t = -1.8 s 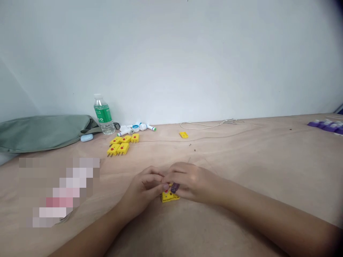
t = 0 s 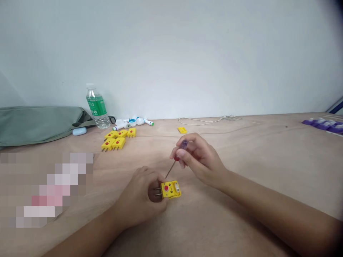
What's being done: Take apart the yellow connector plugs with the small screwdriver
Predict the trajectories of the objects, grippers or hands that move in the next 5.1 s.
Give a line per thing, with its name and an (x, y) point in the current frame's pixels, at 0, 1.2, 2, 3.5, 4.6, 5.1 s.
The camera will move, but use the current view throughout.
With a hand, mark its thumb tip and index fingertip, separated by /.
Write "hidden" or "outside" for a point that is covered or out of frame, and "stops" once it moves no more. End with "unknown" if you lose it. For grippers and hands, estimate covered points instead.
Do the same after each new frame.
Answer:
small purple-handled screwdriver: (177, 157) (165, 166) (171, 159) (166, 162) stops
left hand: (164, 197)/(167, 189) (172, 202)/(174, 186) (173, 200)/(170, 187) (172, 199)/(175, 186) (171, 200)/(171, 185) (173, 199)/(169, 189)
right hand: (179, 153)/(179, 148) (160, 167)/(160, 156) (163, 157)/(172, 149) (166, 162)/(157, 167) (167, 171)/(163, 143) (167, 155)/(162, 146)

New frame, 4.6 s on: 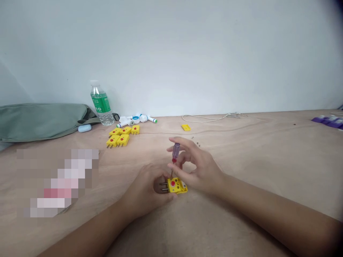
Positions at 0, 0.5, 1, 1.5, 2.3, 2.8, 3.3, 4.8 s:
small purple-handled screwdriver: (174, 161) (174, 159) (174, 159) (175, 157) (177, 157) (175, 157) (174, 159) (198, 154)
left hand: (176, 196)/(176, 182) (178, 195)/(173, 186) (177, 195)/(175, 184) (176, 195)/(174, 182) (177, 195)/(179, 181) (165, 182)/(172, 179) (171, 180)/(171, 182) (175, 180)/(173, 182)
right hand: (172, 167)/(169, 140) (174, 152)/(168, 143) (173, 152)/(165, 142) (177, 143)/(172, 142) (173, 158)/(177, 147) (177, 149)/(175, 140) (174, 156)/(168, 142) (195, 146)/(185, 139)

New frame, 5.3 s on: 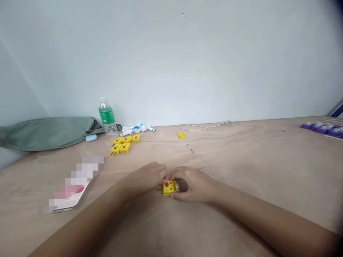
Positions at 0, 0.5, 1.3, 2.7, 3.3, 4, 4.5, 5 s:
small purple-handled screwdriver: hidden hidden (181, 166) (213, 151) (214, 150) (187, 143) (170, 168) (168, 171)
tiny metal screw: hidden hidden (163, 170) (201, 154) (202, 154) hidden hidden hidden
left hand: (168, 182)/(165, 183) (165, 180)/(165, 183) (162, 160)/(163, 171) (157, 167)/(158, 172) (157, 168)/(158, 172) (160, 198)/(165, 180) (166, 195)/(176, 188) (167, 194)/(172, 188)
right hand: (175, 195)/(168, 185) (174, 196)/(170, 185) (170, 171)/(167, 168) (205, 156)/(203, 156) (206, 155)/(203, 155) (189, 145)/(182, 140) (169, 165)/(169, 165) (158, 175)/(170, 169)

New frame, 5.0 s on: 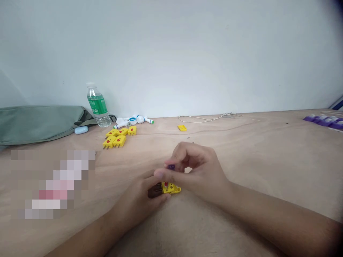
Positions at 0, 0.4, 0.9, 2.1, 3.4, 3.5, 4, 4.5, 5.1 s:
small purple-handled screwdriver: (170, 171) (169, 173) (167, 170) (167, 166) (167, 166) (168, 171) (168, 163) (172, 170) (171, 169)
left hand: (167, 194)/(173, 187) (167, 194)/(174, 186) (167, 195)/(173, 185) (165, 194)/(169, 192) stops
right hand: (158, 177)/(173, 169) (168, 162)/(156, 170) (166, 165)/(159, 165) (166, 170)/(160, 154) (166, 165)/(162, 169) (169, 173)/(160, 165) (169, 165)/(163, 136) (174, 163)/(165, 154) (177, 154)/(169, 155)

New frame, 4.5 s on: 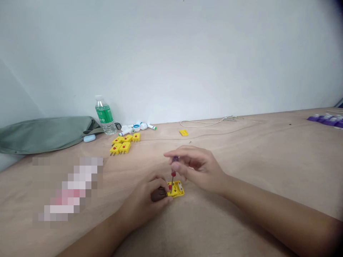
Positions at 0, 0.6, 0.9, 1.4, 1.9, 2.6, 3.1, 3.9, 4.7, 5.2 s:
small purple-handled screwdriver: (174, 172) (173, 171) (175, 174) (178, 176) (171, 170) (170, 173) (187, 172) (173, 185) (216, 143) (215, 144)
yellow connector plug: (175, 189) (175, 189) (175, 189) (175, 190) (175, 189) (176, 189) (176, 189) (166, 184) (169, 183) (169, 183)
left hand: (168, 198)/(170, 195) (168, 197)/(171, 194) (167, 196)/(170, 193) (167, 198)/(172, 194) (167, 198)/(171, 195) (170, 195)/(173, 199) (172, 195)/(173, 197) (163, 190)/(169, 186) (162, 190)/(164, 181) (163, 190)/(164, 181)
right hand: (175, 166)/(167, 159) (177, 158)/(171, 159) (170, 174)/(164, 168) (168, 186)/(176, 179) (174, 159)/(169, 159) (174, 168)/(163, 157) (187, 187)/(183, 187) (171, 187)/(169, 187) (211, 149)/(212, 152) (208, 149)/(211, 151)

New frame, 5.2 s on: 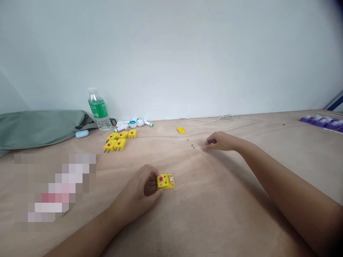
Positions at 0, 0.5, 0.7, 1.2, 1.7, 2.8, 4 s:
small purple-handled screwdriver: (213, 142) (177, 153) (177, 164) (177, 161) (176, 161) (172, 201) (172, 165)
yellow connector plug: (166, 181) (165, 186) (165, 188) (166, 185) (166, 186) (166, 184) (168, 179)
left hand: (159, 189)/(160, 179) (157, 194)/(164, 180) (153, 198)/(165, 176) (161, 193)/(163, 179) (157, 190)/(167, 183) (169, 194)/(169, 197) (165, 190)/(172, 189)
right hand: (206, 147)/(208, 149) (178, 158)/(165, 154) (174, 168)/(167, 159) (173, 164)/(167, 159) (175, 155)/(172, 151) (168, 206)/(168, 204) (162, 162)/(177, 154)

